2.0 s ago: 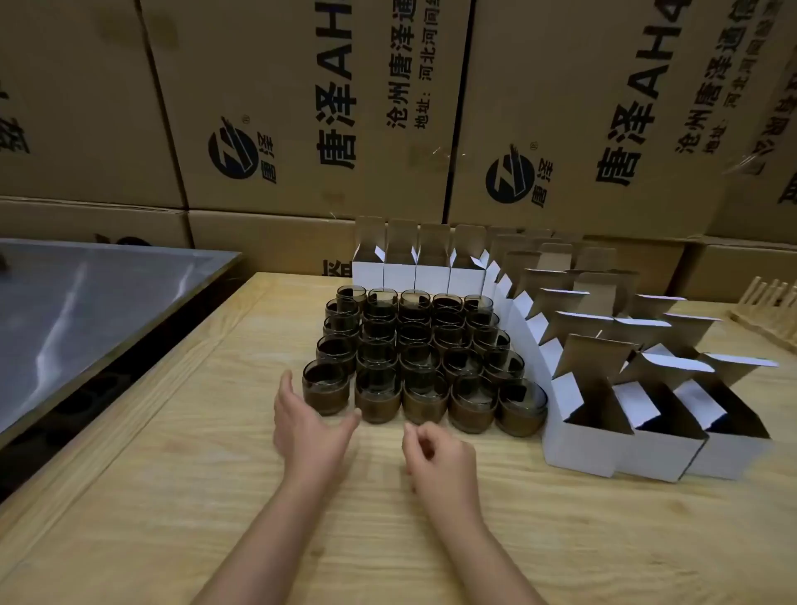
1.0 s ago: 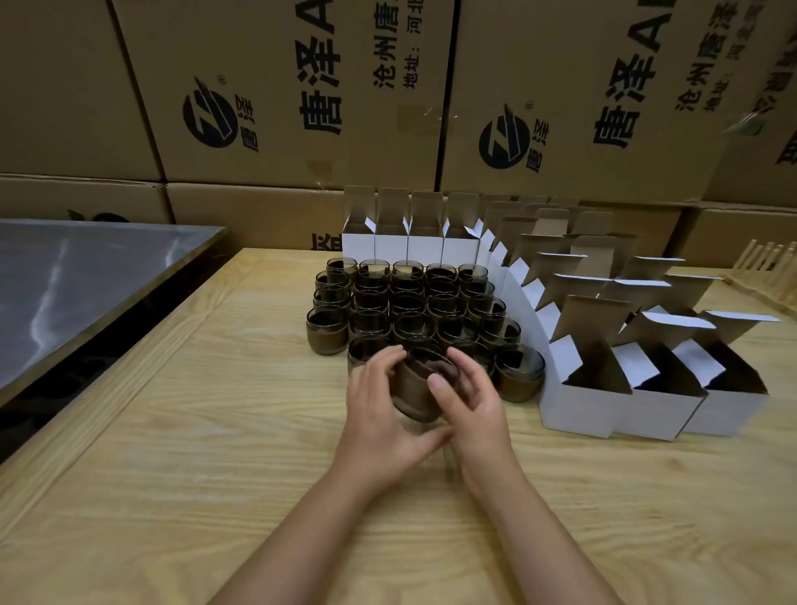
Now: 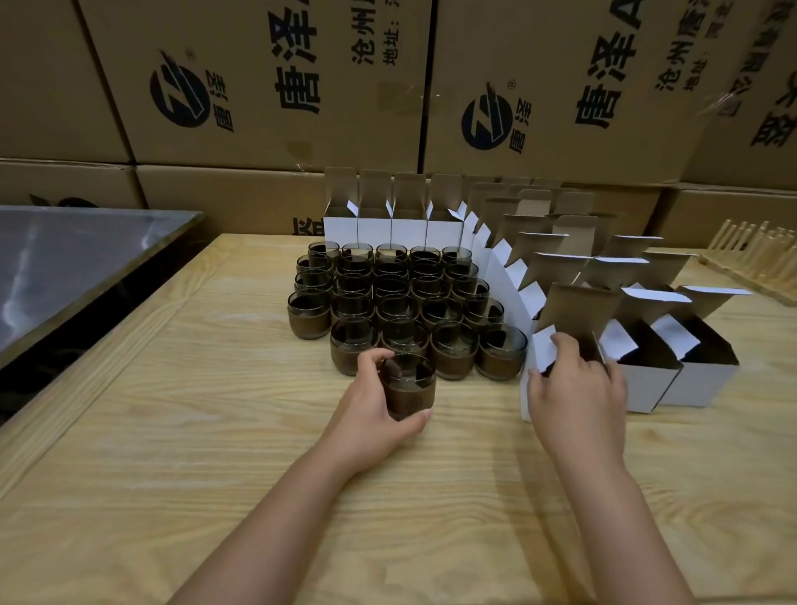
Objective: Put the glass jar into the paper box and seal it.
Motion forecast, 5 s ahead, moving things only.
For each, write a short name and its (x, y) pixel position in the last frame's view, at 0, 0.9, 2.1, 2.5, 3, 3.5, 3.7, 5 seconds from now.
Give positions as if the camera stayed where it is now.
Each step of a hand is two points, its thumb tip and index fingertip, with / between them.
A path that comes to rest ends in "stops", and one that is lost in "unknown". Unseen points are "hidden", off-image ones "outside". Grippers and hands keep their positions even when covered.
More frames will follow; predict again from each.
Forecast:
smoked glass jar with brown sleeve: (408, 384) (411, 396) (385, 363) (430, 318) (478, 347) (504, 346) (479, 353) (467, 381)
small white paper box: (568, 372) (474, 397) (467, 394) (467, 394) (466, 402) (462, 407) (460, 404) (461, 400)
left hand: (432, 412)/(397, 354) (428, 413)/(455, 350) (404, 384)/(367, 310) (442, 337)/(431, 313) (476, 364)/(473, 346) (502, 353)/(494, 343) (474, 364)/(470, 349) (441, 359)/(429, 317)
right hand: (536, 372)/(558, 344) (483, 362)/(471, 349) (517, 384)/(495, 330) (514, 382)/(494, 329) (516, 382)/(496, 330) (509, 381)/(487, 337) (514, 384)/(490, 330) (510, 377)/(509, 313)

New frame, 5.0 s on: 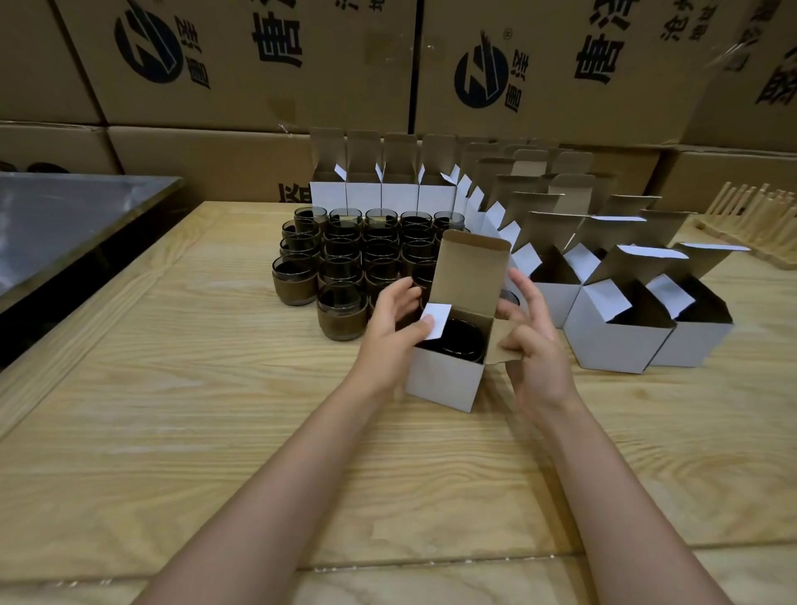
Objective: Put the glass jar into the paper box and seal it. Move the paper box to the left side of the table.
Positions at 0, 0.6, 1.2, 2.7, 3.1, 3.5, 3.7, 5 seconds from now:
small white paper box: (451, 361) (445, 364) (441, 364) (175, 281) (209, 217) (224, 207) (215, 209) (215, 209)
small white paper box: (619, 326) (619, 326) (619, 326) (619, 326) (619, 326) (619, 326) (619, 326) (570, 336)
left hand: (430, 321)/(418, 278) (428, 334)/(432, 300) (396, 300)/(438, 311) (195, 307)/(168, 279) (208, 246)/(200, 202) (213, 228)/(207, 185) (213, 230)/(197, 202) (407, 347)/(414, 329)
right hand: (501, 337)/(501, 272) (455, 326)/(473, 272) (449, 340)/(441, 326) (397, 392)/(387, 342) unknown

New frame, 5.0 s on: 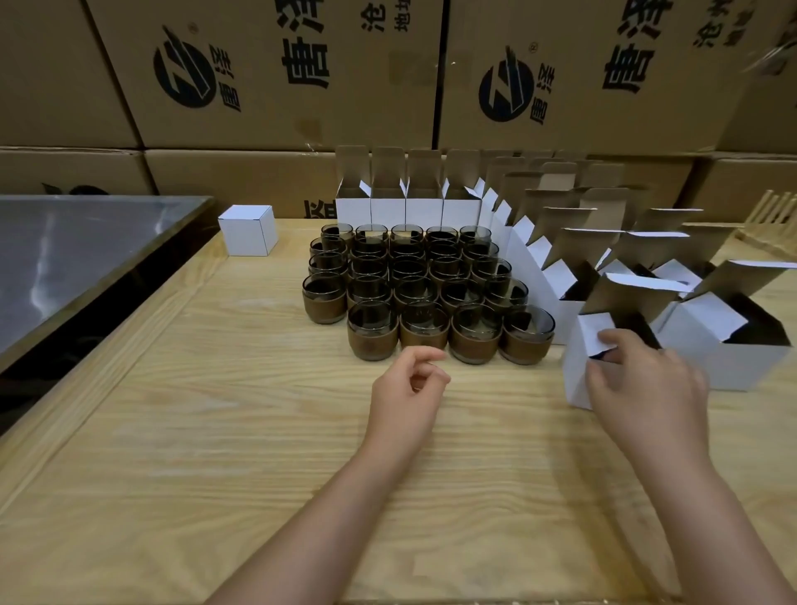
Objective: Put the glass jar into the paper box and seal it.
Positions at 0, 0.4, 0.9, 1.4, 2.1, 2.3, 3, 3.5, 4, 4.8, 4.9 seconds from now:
smoked glass jar with brown sleeve: (374, 331) (374, 331) (374, 331) (374, 331) (374, 331) (374, 331) (374, 331) (378, 345) (403, 345) (402, 345) (393, 335)
small white paper box: (608, 357) (458, 385) (437, 387) (448, 399) (401, 399) (356, 385) (275, 355) (275, 355) (275, 355) (285, 356) (300, 359)
left hand: (440, 370)/(448, 352) (439, 354)/(444, 334) (438, 362)/(417, 325) (425, 363)/(411, 314) (358, 382)/(378, 315) (320, 367)/(334, 305) (245, 307)/(192, 271) (357, 365)/(361, 326) (416, 372)/(401, 327) (259, 319)/(235, 290) (260, 323)/(261, 295)
right hand: (599, 364)/(603, 337) (437, 416)/(427, 377) (444, 359)/(436, 343) (506, 367)/(476, 325) (454, 372)/(433, 331) (441, 367)/(425, 346) (374, 346)/(377, 298) (384, 367)/(377, 352) (400, 356)/(408, 301) (410, 345)/(413, 338) (396, 336)/(410, 337)

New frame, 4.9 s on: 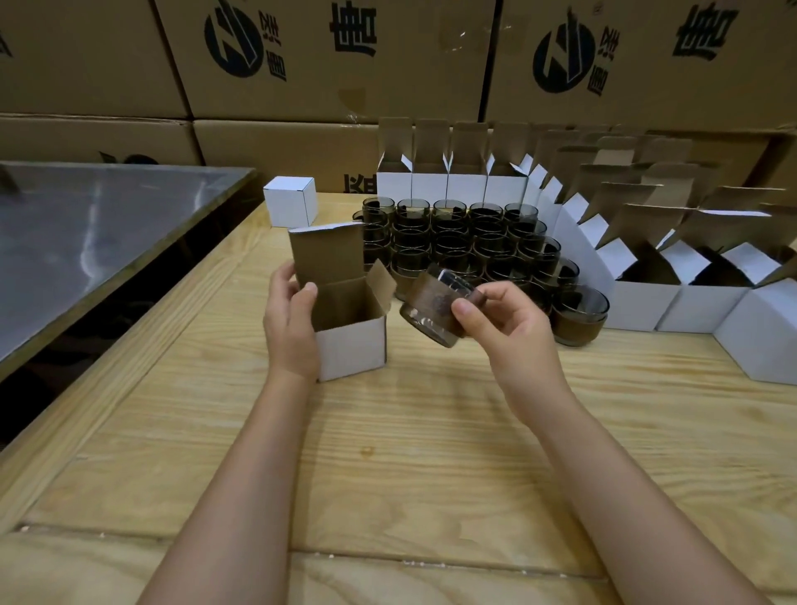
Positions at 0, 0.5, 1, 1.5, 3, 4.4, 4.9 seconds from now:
smoked glass jar with brown sleeve: (441, 306) (355, 260) (357, 304) (353, 314) hidden hidden hidden
small white paper box: (345, 326) (369, 338) (370, 337) (370, 338) (378, 339) (285, 286) (272, 223)
left hand: (310, 287)/(310, 260) (333, 283)/(352, 273) (332, 284)/(337, 259) (336, 283)/(341, 259) (333, 285)/(370, 292) (302, 299)/(279, 277) (284, 242)/(266, 209)
right hand: (450, 303)/(463, 306) (348, 271)/(374, 267) (352, 313)/(366, 315) (363, 309)/(375, 326) (389, 320)/(388, 305) (421, 316)/(403, 301) (399, 322)/(395, 304)

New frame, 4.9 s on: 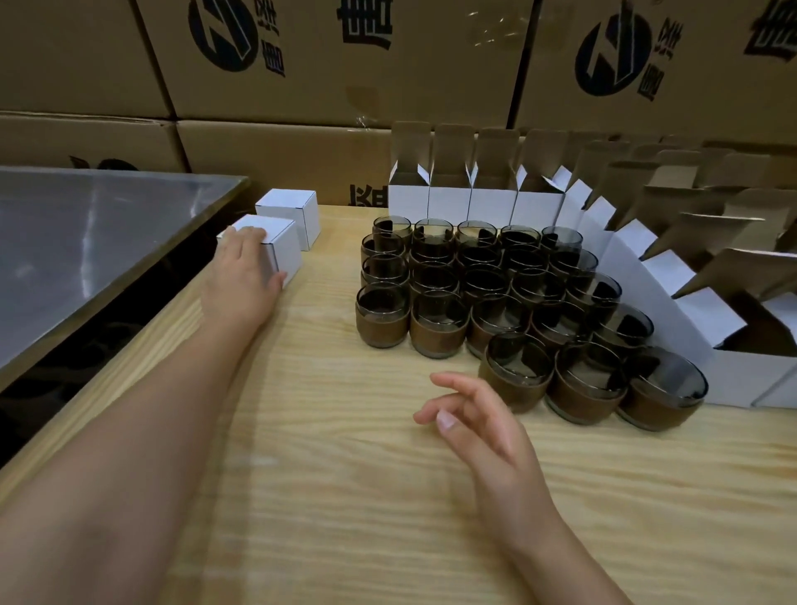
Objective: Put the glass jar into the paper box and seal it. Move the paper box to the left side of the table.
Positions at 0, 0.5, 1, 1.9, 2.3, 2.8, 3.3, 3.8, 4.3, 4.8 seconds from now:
small white paper box: outside outside outside outside outside (713, 560) (433, 426) (412, 421) (390, 416) (377, 403)
left hand: (280, 272)/(258, 232) (275, 280)/(267, 213) (328, 332)/(315, 304) (426, 384)/(430, 360) (427, 384)/(432, 360) (470, 370)/(475, 369) (405, 353)/(385, 318) (363, 377)/(346, 360) (339, 363)/(330, 329) (367, 373)/(332, 320)
right hand: (436, 420)/(425, 382) (435, 424)/(418, 389) (430, 411)/(414, 408) outside outside (581, 523)/(708, 419) (361, 453)/(449, 365) (359, 452)/(465, 329) (365, 444)/(428, 341) (520, 385)/(545, 336)

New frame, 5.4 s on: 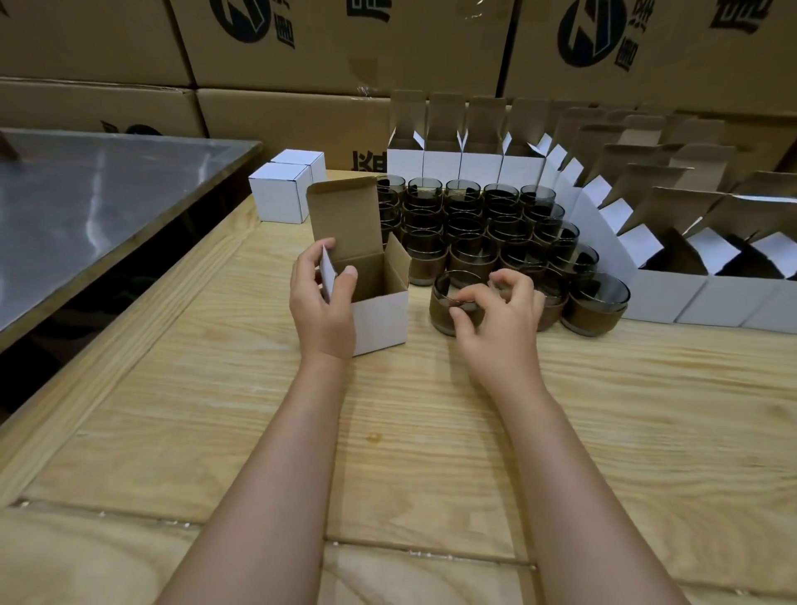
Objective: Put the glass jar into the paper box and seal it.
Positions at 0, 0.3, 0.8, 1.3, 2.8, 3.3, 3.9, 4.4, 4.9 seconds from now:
smoked glass jar with brown sleeve: (457, 302) (458, 305) (423, 198) (374, 259) hidden hidden hidden hidden hidden
small white paper box: (367, 301) (370, 302) (379, 304) (380, 306) (384, 303) (384, 305) (387, 303) (389, 301) (302, 266)
left hand: (351, 267)/(340, 241) (345, 264)/(345, 243) (342, 255)/(357, 243) (327, 253)/(347, 247) (358, 272)/(361, 247) (340, 261)/(370, 260) (359, 271)/(372, 262) (363, 269)/(374, 264) (326, 278)/(310, 267)
right hand: (452, 310)/(450, 305) (458, 290)/(460, 299) (445, 176)/(448, 200) (363, 249)/(383, 264) (401, 274)/(400, 228) (391, 280)/(390, 263) (390, 293)/(387, 281) (418, 292)/(397, 267) (434, 276)/(434, 256)

